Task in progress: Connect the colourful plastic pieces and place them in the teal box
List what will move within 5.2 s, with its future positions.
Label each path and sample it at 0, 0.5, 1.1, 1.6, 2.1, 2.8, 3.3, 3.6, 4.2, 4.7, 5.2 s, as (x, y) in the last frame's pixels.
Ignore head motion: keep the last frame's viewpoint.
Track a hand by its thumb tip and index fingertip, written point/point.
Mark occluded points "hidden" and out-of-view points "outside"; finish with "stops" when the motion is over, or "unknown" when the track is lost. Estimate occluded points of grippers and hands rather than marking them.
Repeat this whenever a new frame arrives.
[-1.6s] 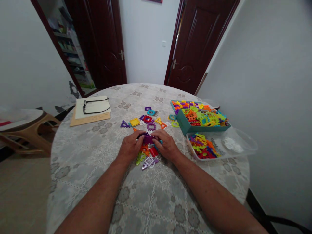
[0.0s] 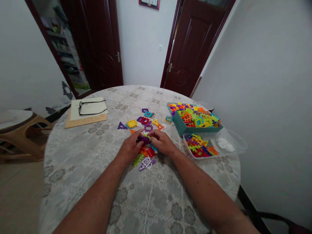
stack of purple, yellow and blue plastic pieces: (145, 138) (144, 139) (140, 136) (142, 137) (144, 138) (148, 143) (150, 143) (150, 143) (150, 140) (150, 143) (147, 141)
left hand: (142, 142)/(145, 130) (143, 143)/(146, 136) (140, 140)/(143, 135) (140, 140)/(144, 134) (142, 141)/(145, 135) (146, 147)/(150, 136) (146, 148)/(150, 141) (148, 148)/(148, 144) (146, 147)/(148, 135) (147, 148)/(149, 139) (146, 145)/(145, 140)
right hand: (153, 138)/(148, 135) (156, 132)/(152, 129) (162, 122)/(163, 119) (164, 125)/(165, 123) (166, 125)/(166, 123) (164, 138)/(161, 134) (157, 144)/(153, 143) (160, 131)/(159, 134) (156, 139)/(153, 138) (157, 141)/(152, 141) (164, 133)/(160, 127)

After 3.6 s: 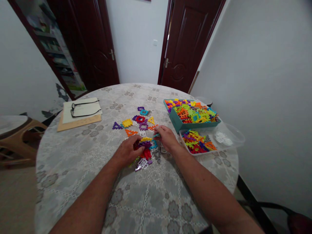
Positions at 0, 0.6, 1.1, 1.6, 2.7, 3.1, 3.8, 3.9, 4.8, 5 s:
stack of purple, yellow and blue plastic pieces: (145, 142) (145, 139) (145, 142) (142, 140) (145, 140) (144, 140) (142, 139) (143, 139) (152, 148) (156, 150)
orange triangle piece: (153, 128) (153, 128) (153, 128) (154, 128) (147, 132) (147, 131) (169, 128) (187, 130) (196, 135) (196, 135)
left hand: (143, 148)/(143, 143) (142, 146)/(143, 134) (142, 147)/(144, 138) (142, 145)/(140, 140) (142, 146)/(143, 139) (142, 145)/(141, 137) (143, 143)/(140, 136) (143, 144)/(141, 137) (151, 155)/(151, 147) (152, 157)/(153, 145)
right hand: (155, 129)/(154, 132) (151, 137)/(148, 137) (152, 140)/(147, 140) (160, 131)/(156, 125) (153, 134)/(150, 135) (153, 133)/(150, 133) (176, 129)/(172, 130) (195, 133)/(191, 133) (153, 155)/(149, 143) (156, 156)/(154, 145)

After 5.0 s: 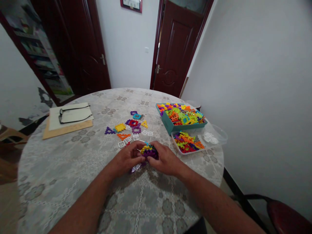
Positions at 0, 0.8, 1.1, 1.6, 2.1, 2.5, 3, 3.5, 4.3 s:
stack of purple, yellow and blue plastic pieces: (150, 152) (178, 119) stops
yellow square gear piece: (120, 127) (120, 127) (120, 127) (120, 127) (120, 127) (120, 127) (121, 129) (142, 139) (151, 142)
purple square frame piece: (136, 130) (136, 130) (136, 130) (136, 130) (136, 130) (136, 130) (136, 130) (136, 130) (144, 129)
left hand: (146, 158)/(146, 148) (141, 151)/(142, 146) (140, 151)/(141, 146) (135, 144)/(135, 143) (121, 138)/(121, 137) (116, 139)/(117, 134) (122, 133)/(119, 126) (142, 145)/(144, 135) (143, 132)/(141, 127)
right hand: (150, 158)/(148, 148) (176, 118)/(181, 111) (175, 119)/(178, 113) (179, 122)/(179, 117) (156, 142)/(152, 139) (147, 156)/(144, 149) (147, 158)/(142, 155) (149, 149)/(145, 142) (152, 142)/(151, 143)

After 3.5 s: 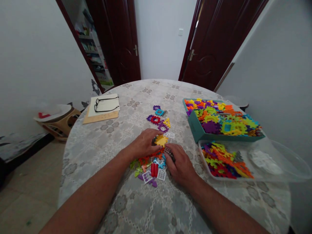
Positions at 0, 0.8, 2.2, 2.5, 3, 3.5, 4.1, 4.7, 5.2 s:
yellow square gear piece: (161, 140) (171, 148) (172, 149) (173, 150) (172, 150) (172, 151) (173, 152) (173, 150) (175, 151)
purple square frame piece: (163, 128) (165, 128) (170, 144) (170, 145) (170, 146) (170, 146) (168, 146) (172, 144) (175, 147)
purple and red gear pieces: (155, 120) (155, 120) (155, 120) (158, 120) (158, 120) (157, 130) (162, 147) (170, 143) (173, 144)
left hand: (160, 148)/(164, 136) (164, 131)/(162, 125) (157, 130)/(160, 124) (159, 124)/(158, 121) (159, 126)/(157, 123) (155, 134)/(156, 132) (166, 155)/(167, 150) (166, 147)/(167, 143) (157, 134)/(157, 132)
right hand: (168, 155)/(164, 146) (172, 148)/(170, 148) (172, 149)/(170, 148) (173, 151)/(171, 150) (172, 151)/(171, 151) (172, 151)/(171, 149) (172, 152)/(169, 142) (171, 149)/(171, 145) (171, 153)/(171, 146)

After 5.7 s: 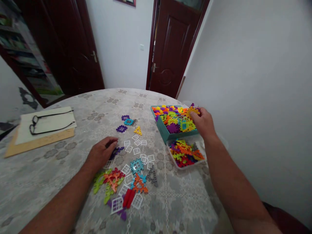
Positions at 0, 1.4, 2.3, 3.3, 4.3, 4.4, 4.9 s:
yellow square gear piece: (193, 112) (185, 119) hidden hidden hidden hidden hidden
left hand: (118, 143)/(118, 141) (117, 143)/(118, 142) (117, 143)/(118, 142) (118, 144)/(119, 143) (124, 129)/(121, 123) (125, 127)/(123, 120) (129, 127)/(129, 123)
right hand: (191, 113)/(192, 112) (168, 138)/(161, 134) (196, 98)/(195, 102) (162, 155)/(159, 156) (134, 180)/(128, 180) stops

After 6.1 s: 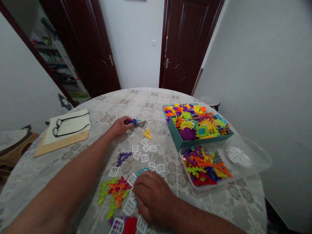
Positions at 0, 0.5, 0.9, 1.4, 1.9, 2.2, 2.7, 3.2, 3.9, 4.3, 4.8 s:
bunch of purple and turquoise pieces: (133, 122) (174, 117) (194, 115) hidden hidden hidden hidden hidden hidden hidden hidden
pile of mixed colourful plastic pieces: (124, 194) (124, 194) (124, 194) (124, 194) (132, 196) (129, 187) (138, 164) (134, 166) (133, 160) (130, 156) (132, 160)
left hand: (132, 125)/(133, 123) (171, 121)/(171, 117) (194, 121)/(193, 116) (148, 145)/(147, 132) outside/(117, 205) (141, 214)/(128, 179) (128, 161)/(129, 152) (139, 184)/(134, 162) (150, 233)/(154, 186) (142, 185)/(143, 176) (136, 174)/(138, 171)
right hand: (138, 200)/(133, 197) (138, 193)/(139, 189) (164, 193)/(165, 192) (158, 194)/(157, 173) (147, 188)/(152, 168) (135, 187)/(137, 169) (155, 146)/(152, 138) (143, 127)/(143, 123) (133, 133)/(134, 127) (130, 139)/(131, 139) (141, 166)/(139, 153)

